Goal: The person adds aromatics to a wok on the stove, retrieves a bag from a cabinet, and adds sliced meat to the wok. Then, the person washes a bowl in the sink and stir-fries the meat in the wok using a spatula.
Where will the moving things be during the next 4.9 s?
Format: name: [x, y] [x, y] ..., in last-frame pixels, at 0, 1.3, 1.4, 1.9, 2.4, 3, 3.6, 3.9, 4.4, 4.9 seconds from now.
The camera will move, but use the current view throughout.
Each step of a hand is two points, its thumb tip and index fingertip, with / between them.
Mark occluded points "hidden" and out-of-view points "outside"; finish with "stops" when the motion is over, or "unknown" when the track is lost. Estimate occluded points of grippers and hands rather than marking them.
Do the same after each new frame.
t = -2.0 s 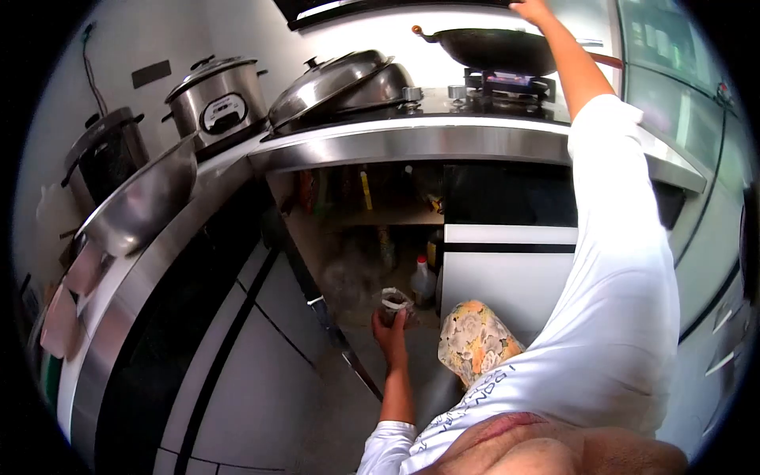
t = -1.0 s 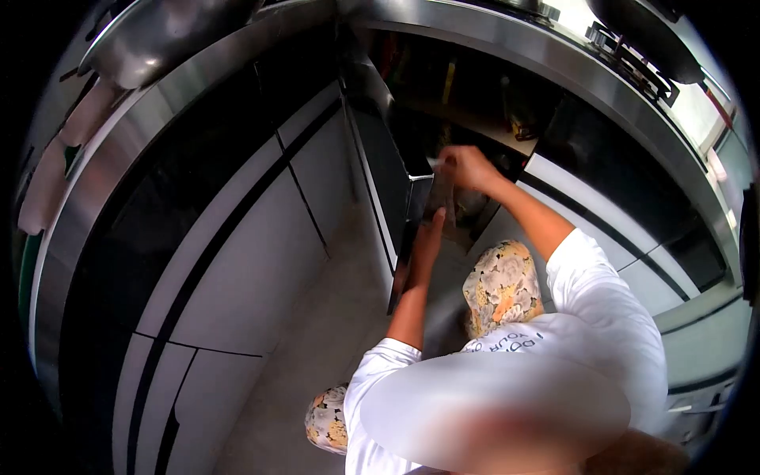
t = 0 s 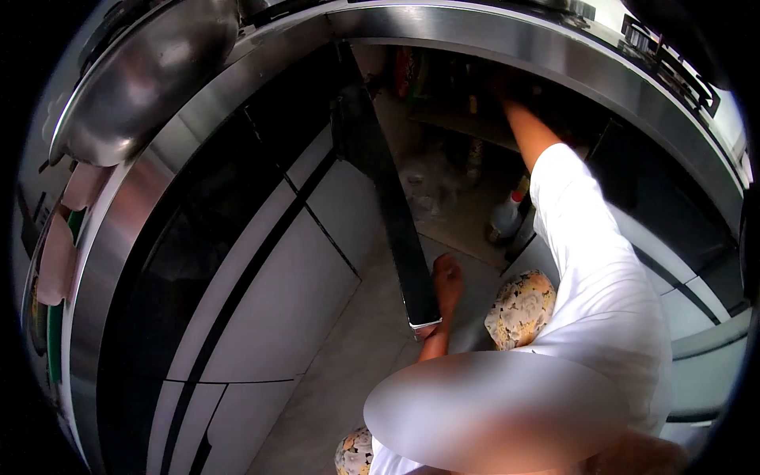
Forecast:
black and white cabinet door: [386, 202] [386, 202] [386, 202] [386, 202] [444, 186] [558, 106] [558, 106] [558, 106] [558, 106] hidden
left hand: [457, 265]/[449, 255] [468, 270]/[465, 257] [475, 273]/[473, 263] [496, 333]/[502, 325] [500, 332]/[505, 326] [415, 418]/[417, 406] [483, 422]/[478, 421] outside unknown
right hand: [481, 64]/[491, 54] [462, 66]/[464, 58] [442, 109]/[434, 107] [402, 372]/[377, 330] [507, 224]/[504, 225] [457, 333]/[451, 328] [546, 382]/[550, 385] unknown

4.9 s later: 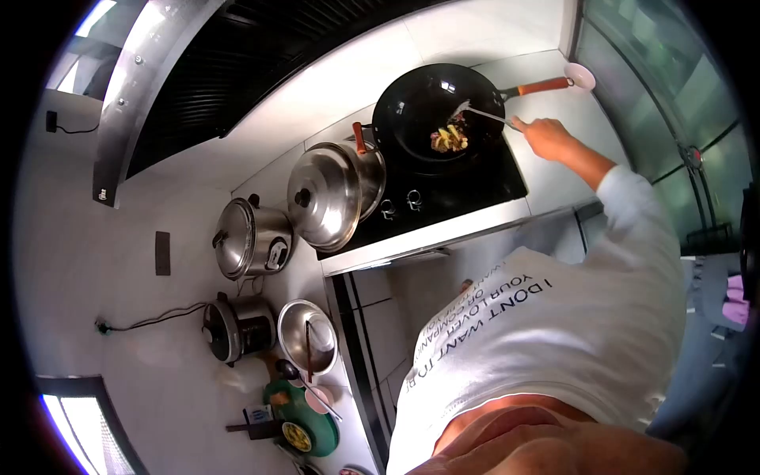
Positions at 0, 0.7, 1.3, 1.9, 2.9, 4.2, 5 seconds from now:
metal spatula: [488, 115] [458, 124] [443, 141] [467, 156] [438, 133] [427, 124] [416, 186]
left hand: [424, 339]/[423, 338] [398, 328]/[397, 326] [405, 301]/[404, 295] [473, 215]/[484, 215] [456, 164]/[446, 149] [443, 153]/[434, 140] [415, 235]/[406, 216]
right hand: [534, 135]/[517, 118] [481, 152]/[476, 136] [461, 169]/[454, 152] [500, 201]/[499, 183] [595, 193]/[589, 188] [563, 138]/[561, 135] [503, 112]/[509, 120]

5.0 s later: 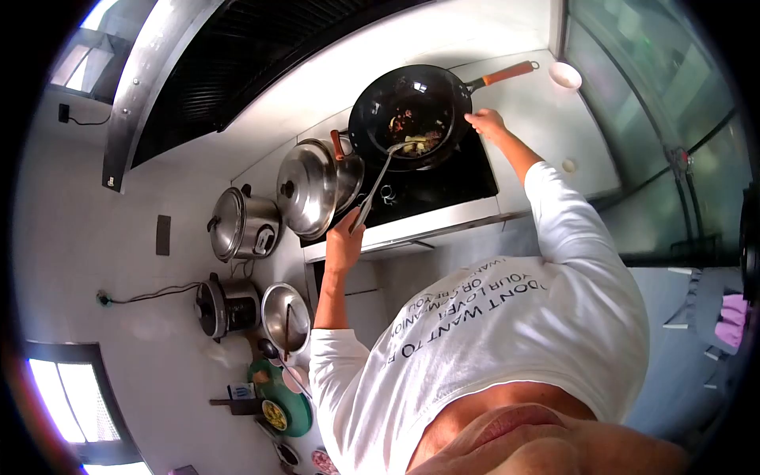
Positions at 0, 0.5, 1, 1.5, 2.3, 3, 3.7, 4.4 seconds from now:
metal spatula: [376, 184] [374, 173] [378, 132] [389, 186] [390, 120] [361, 184] [412, 141] [415, 183]
left hand: [362, 227]/[356, 211] [350, 207]/[350, 192] [367, 163]/[366, 150] [371, 225]/[369, 205] [387, 144]/[387, 138] [345, 229]/[345, 207] [412, 176]/[405, 160] [418, 225]/[408, 203]
right hand: [465, 116]/[472, 123] [528, 238]/[527, 237] [546, 278]/[545, 277] [569, 241]/[566, 241] [577, 278]/[574, 277] [546, 247]/[544, 246] [564, 175]/[564, 182] [533, 69]/[537, 71]

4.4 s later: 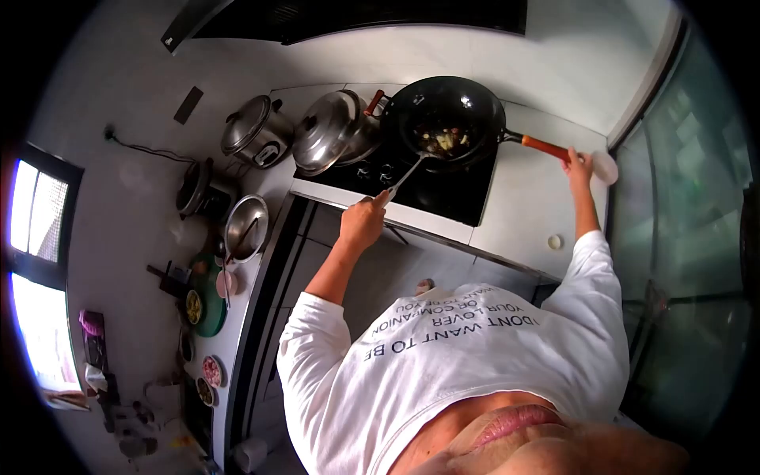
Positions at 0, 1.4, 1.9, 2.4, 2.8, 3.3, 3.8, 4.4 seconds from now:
metal spatula: [405, 177] [387, 146] [422, 158] [398, 166] [431, 164] stops
left hand: [384, 211]/[387, 190] [368, 173]/[370, 157] [391, 182]/[393, 168] [378, 196]/[381, 177] [424, 201]/[414, 187] [349, 342]/[349, 336] [295, 402]/[294, 399] [251, 389]/[250, 388]
right hand: [571, 146]/[575, 151] [563, 170]/[574, 173] [538, 292]/[538, 288] [532, 301]/[530, 297] [517, 303]/[516, 300] [442, 313]/[442, 311] [300, 366]/[303, 363] [241, 351]/[243, 350]

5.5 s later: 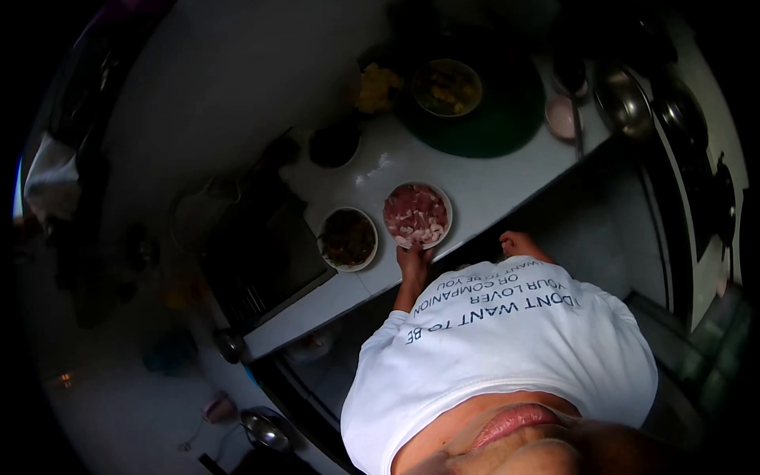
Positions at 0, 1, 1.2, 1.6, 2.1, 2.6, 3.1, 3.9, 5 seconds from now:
metal spatula: [726, 234] [726, 234] [726, 234] [726, 234] [491, 100] [399, 105] [419, 83] [400, 107] [453, 62]
white bowl of sliced raw meat: [417, 215] [441, 210] [446, 216] [468, 222] [480, 226] [462, 230] [461, 225] [450, 227] [450, 227]
left hand: [420, 243]/[411, 233] [411, 220]/[416, 214] [413, 211]/[421, 208] [459, 155]/[465, 160] [474, 119]/[474, 123] [374, 110]/[384, 96] [385, 92]/[397, 81] [365, 105]/[378, 97] [426, 76]/[437, 65]
right hand: [504, 244]/[501, 241] [450, 242]/[450, 229] [447, 244]/[452, 228] [450, 236]/[467, 229] [459, 235]/[473, 228] [445, 232]/[449, 232] [447, 236]/[451, 229] [519, 260]/[525, 256] [461, 266]/[463, 259]

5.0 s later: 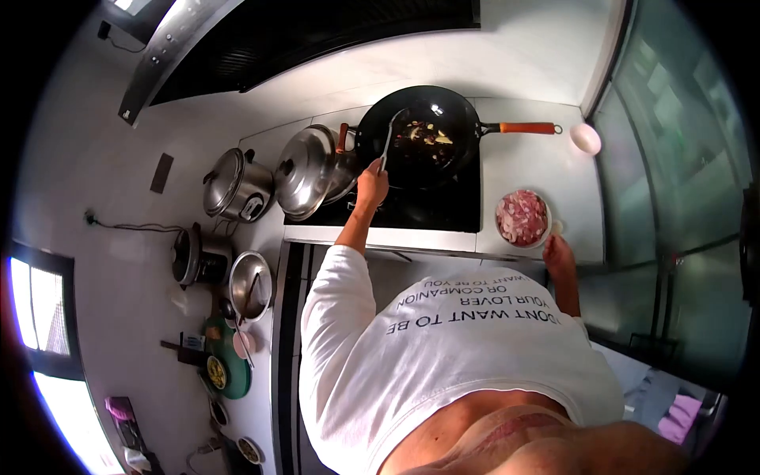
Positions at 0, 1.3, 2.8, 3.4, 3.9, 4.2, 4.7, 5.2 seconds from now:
metal spatula: [387, 142] [395, 134] [401, 197] [398, 143] [383, 185] [393, 192] [395, 180] [393, 172]
left hand: [383, 171]/[380, 159] [379, 166]/[380, 150] [373, 233]/[374, 213] [390, 171]/[386, 156] [355, 234]/[357, 215] [370, 239]/[371, 220] [378, 218]/[378, 200] [380, 208]/[381, 190]
right hand: [558, 237]/[552, 235] [519, 287]/[519, 283] [499, 263]/[497, 263] [525, 259]/[521, 261] [546, 137]/[544, 145] [543, 128]/[542, 134] [552, 140]/[551, 144] [544, 243]/[541, 241]

